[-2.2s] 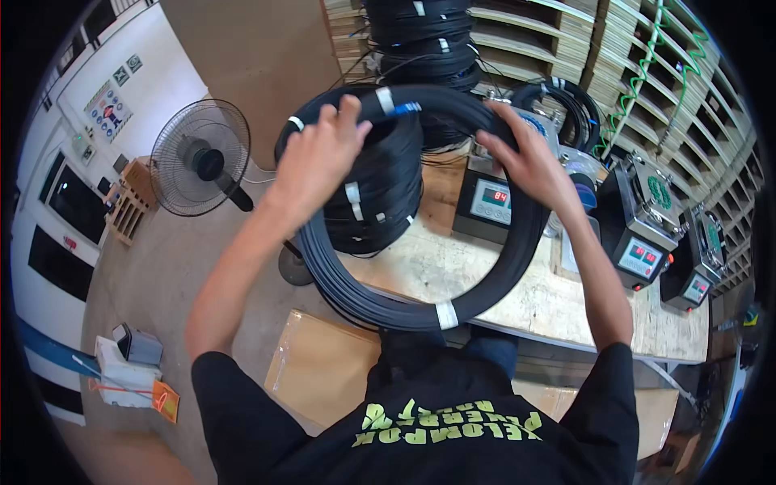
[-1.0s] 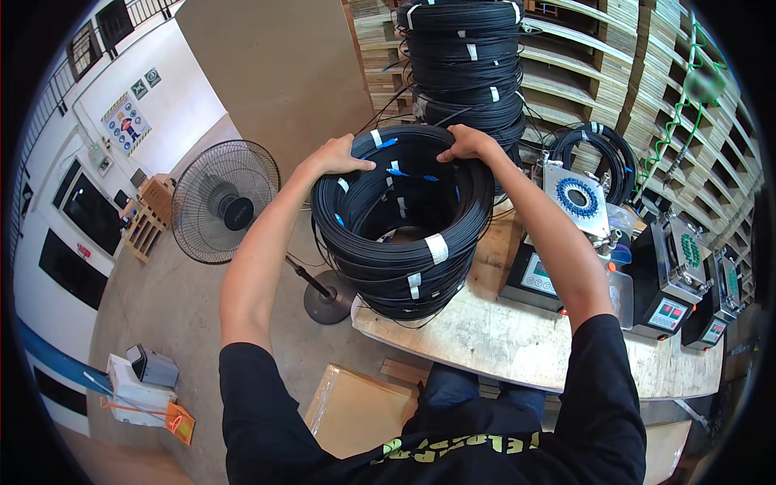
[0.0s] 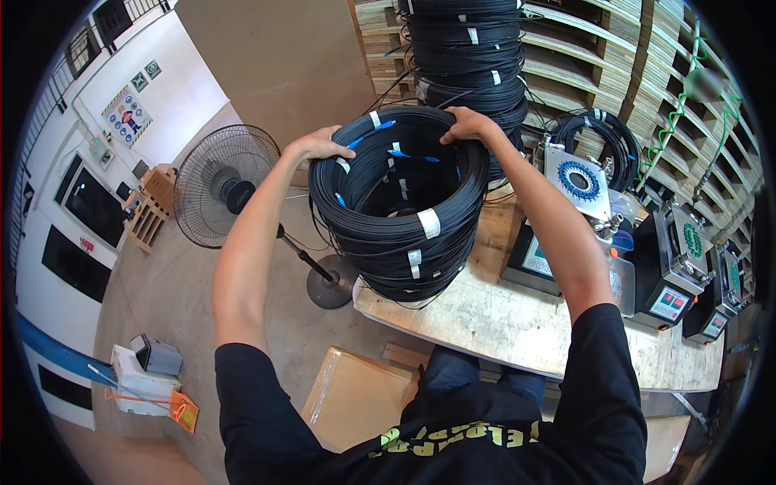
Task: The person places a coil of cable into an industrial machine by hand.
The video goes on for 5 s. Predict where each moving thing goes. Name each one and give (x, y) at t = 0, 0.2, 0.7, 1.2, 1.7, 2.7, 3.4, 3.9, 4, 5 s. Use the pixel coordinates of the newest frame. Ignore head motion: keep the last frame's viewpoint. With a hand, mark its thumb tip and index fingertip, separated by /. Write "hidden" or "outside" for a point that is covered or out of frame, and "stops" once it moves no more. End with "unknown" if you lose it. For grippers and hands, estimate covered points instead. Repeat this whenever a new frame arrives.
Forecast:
black cable coil with white tape and blue connectors: hidden hidden hidden hidden hidden hidden (742, 271) (742, 271) (742, 271) (723, 276)
left hand: (354, 157)/(351, 136) (349, 160)/(354, 138) (351, 158)/(356, 138) (351, 153)/(350, 135) (352, 129)/(342, 116) (669, 239)/(672, 241) (704, 298)/(695, 297) (735, 278)/(730, 275) (737, 273)/(733, 270) (715, 264)/(705, 250)
right hand: (440, 145)/(437, 121) (444, 143)/(439, 122) (444, 142)/(441, 122) (439, 142)/(436, 118) (435, 116)/(438, 100) (710, 292)/(706, 280) (733, 333)/(731, 328) (739, 343)/(737, 337) unknown

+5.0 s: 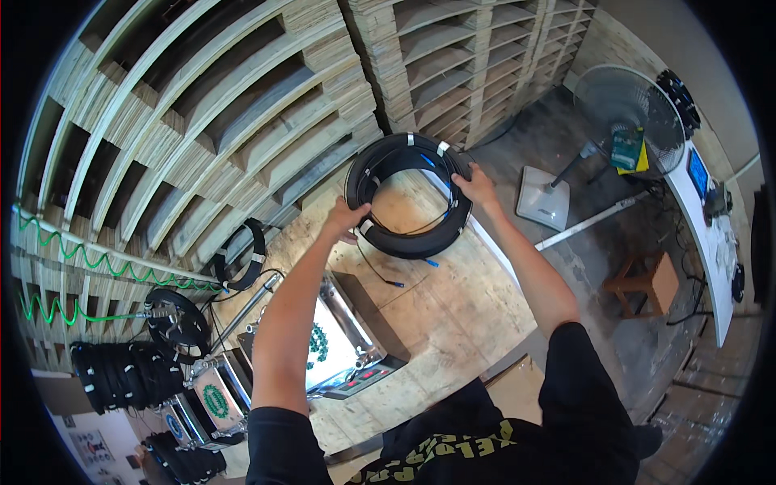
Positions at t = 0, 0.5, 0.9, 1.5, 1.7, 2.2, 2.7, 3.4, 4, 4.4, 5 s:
black cable coil with white tape and blue connectors: (409, 193) (409, 184) (378, 189) (390, 449) (391, 442) (389, 426) (391, 417) (390, 408) (339, 384) (341, 368) (344, 385)
left hand: (370, 206)/(346, 202) (360, 208)/(337, 190) (303, 212)/(284, 186) (387, 426)/(366, 377) (397, 428)/(391, 394) (353, 421)/(335, 413) (359, 418)/(330, 415) (350, 410)/(319, 403) (281, 400)/(253, 381) (288, 379)/(266, 357) (289, 396)/(275, 384)
right hand: (455, 178)/(469, 164) (458, 170)/(461, 154) (461, 168)/(462, 149) (423, 402)/(389, 371) (413, 398)/(392, 383) (413, 387)/(384, 378) (419, 371)/(387, 362) (418, 363)/(396, 346) (353, 328)/(340, 295) (360, 311)/(347, 288) (385, 330)/(370, 309)

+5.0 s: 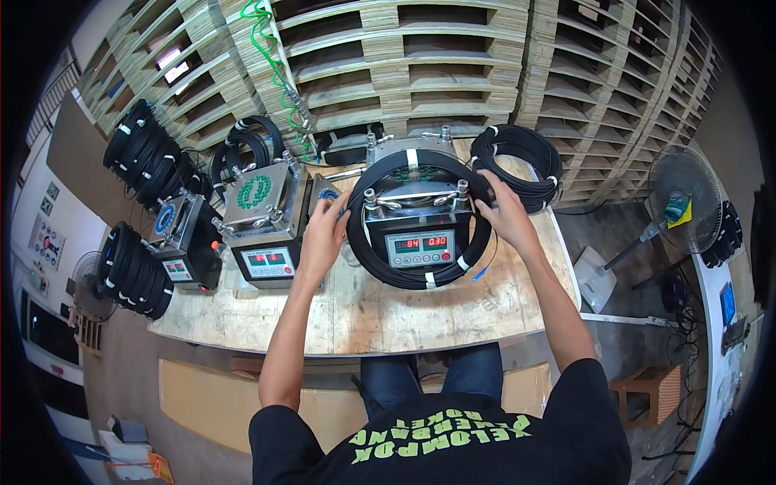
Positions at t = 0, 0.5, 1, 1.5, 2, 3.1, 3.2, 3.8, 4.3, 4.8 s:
left hand: (347, 213)/(349, 189) (364, 291)/(375, 282) (410, 307)/(410, 293) (439, 260)/(440, 252) (442, 261)/(443, 263) (418, 214)/(419, 221) (413, 207)/(416, 217) (439, 235)/(432, 233) (421, 206)/(423, 215) (303, 249)/(308, 248)
right hand: (479, 202)/(481, 172) (505, 274)/(494, 271) (475, 309)/(474, 294) (452, 244)/(440, 227) (446, 246)/(432, 235) (438, 252)/(427, 257) (437, 256)/(428, 265) (437, 253)/(432, 267) (444, 260)/(435, 265) (462, 251)/(449, 252)

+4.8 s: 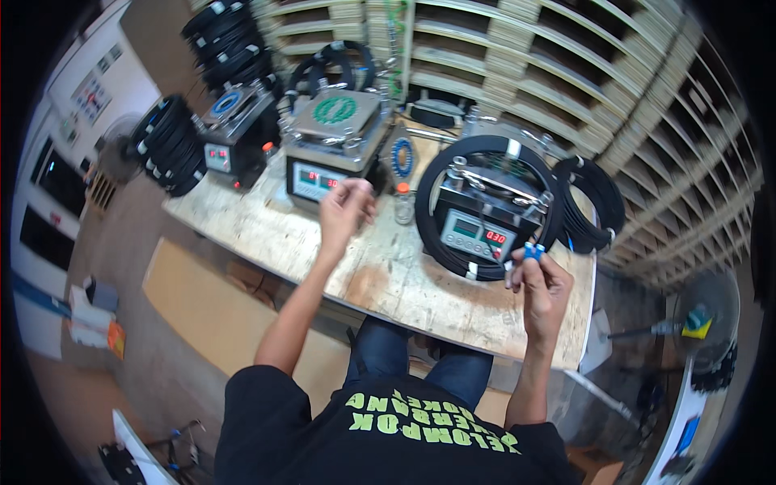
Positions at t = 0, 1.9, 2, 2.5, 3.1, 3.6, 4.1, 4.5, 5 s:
black cable coil with white tape and blue connectors: (489, 209) (517, 214) (517, 214) (512, 214) (502, 207) (504, 199) (503, 198) (500, 203) (494, 203)
left hand: (363, 186)/(368, 187) (506, 264)/(511, 258) (507, 259)/(511, 257) (441, 225)/(457, 237) (483, 96)/(478, 98) (484, 109)/(480, 108) (482, 112)/(479, 111) (481, 115)/(478, 113) (489, 124)/(486, 121)
right hand: (527, 260)/(513, 254) (509, 260)/(515, 253) (509, 260)/(513, 252) (553, 237)/(553, 228) (544, 130)/(539, 123) (523, 134)/(522, 132) (519, 141)/(516, 140) (506, 137)/(501, 135) (508, 140)/(508, 136)

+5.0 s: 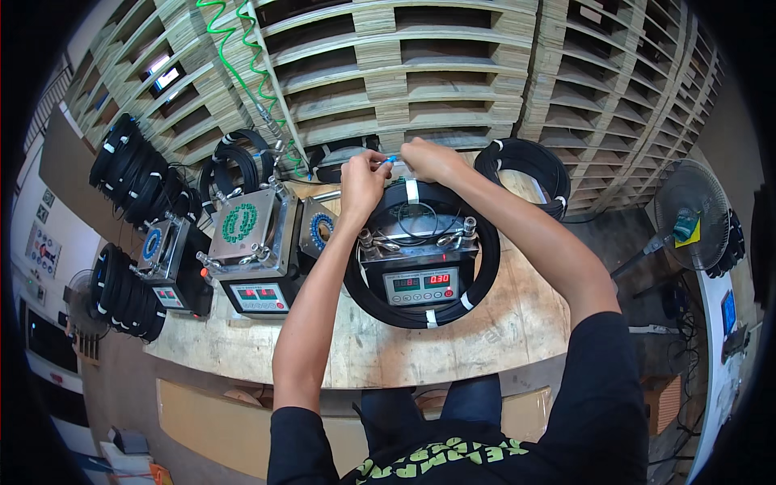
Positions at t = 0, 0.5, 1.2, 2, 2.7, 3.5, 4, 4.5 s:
left hand: (390, 165)/(386, 161) (395, 179)/(395, 172) (394, 171)/(401, 169) (390, 163)/(398, 153) (399, 171)/(407, 159) (404, 170)/(409, 165) (403, 167)/(405, 163) (395, 132)/(394, 129)
right hand: (417, 169)/(416, 164) (417, 157)/(424, 165) (419, 160)/(426, 165) (417, 153)/(429, 144) (460, 146)/(455, 137) (453, 146)/(448, 135) (459, 137)/(465, 131) (466, 176)/(463, 176)

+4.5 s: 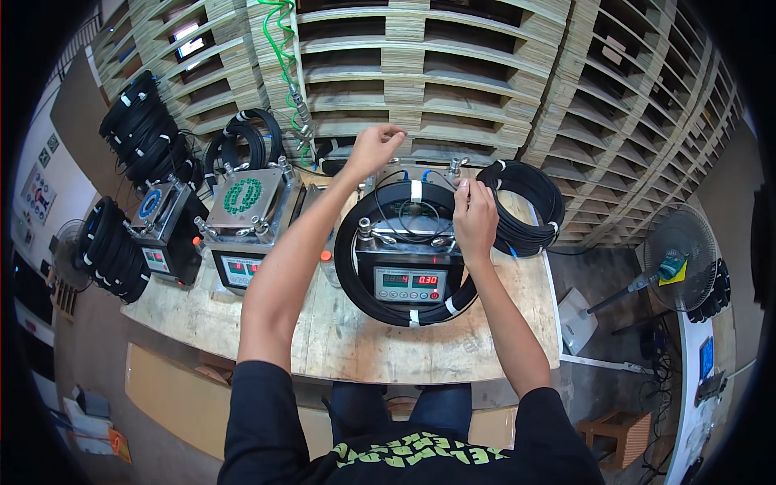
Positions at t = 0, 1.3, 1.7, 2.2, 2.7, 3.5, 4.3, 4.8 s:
left hand: (402, 135)/(401, 133) (359, 144)/(359, 148) (361, 147)/(354, 146) (363, 157)/(362, 150) (389, 250)/(385, 234) (348, 231)/(341, 230) (354, 240)/(337, 234) (350, 242)/(338, 238)
right hand: (463, 185)/(460, 186) (470, 192)/(458, 194) (469, 193)/(458, 195) (471, 189)/(458, 191) (474, 220)/(472, 201) (472, 232)/(473, 213) (471, 233)/(475, 214) (439, 240)/(469, 212)

